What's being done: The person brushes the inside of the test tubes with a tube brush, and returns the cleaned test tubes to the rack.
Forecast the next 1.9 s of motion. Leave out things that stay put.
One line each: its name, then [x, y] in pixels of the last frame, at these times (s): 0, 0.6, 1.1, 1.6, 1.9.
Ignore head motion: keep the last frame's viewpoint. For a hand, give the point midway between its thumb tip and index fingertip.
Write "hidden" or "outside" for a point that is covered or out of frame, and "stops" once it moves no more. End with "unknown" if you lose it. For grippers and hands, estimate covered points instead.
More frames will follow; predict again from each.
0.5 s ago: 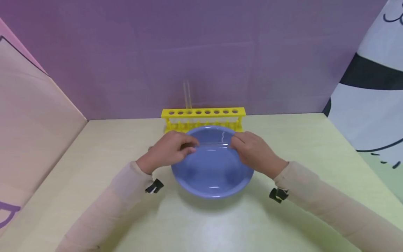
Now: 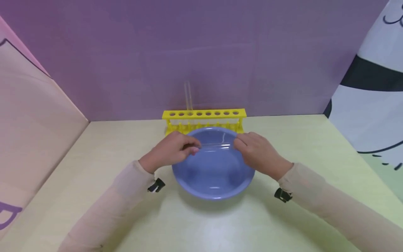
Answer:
wire tube brush with brown bristles: [205, 146] [208, 146] [213, 146] [217, 149] [221, 150]
right hand: [241, 148] [244, 146] [250, 148] [251, 150] [254, 152]

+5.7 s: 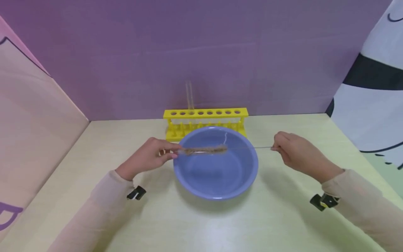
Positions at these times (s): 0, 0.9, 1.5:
wire tube brush with brown bristles: [241, 148] [248, 148] [252, 147]
left hand: [181, 154] [175, 156] [173, 158]
right hand: [276, 149] [285, 148] [291, 147]

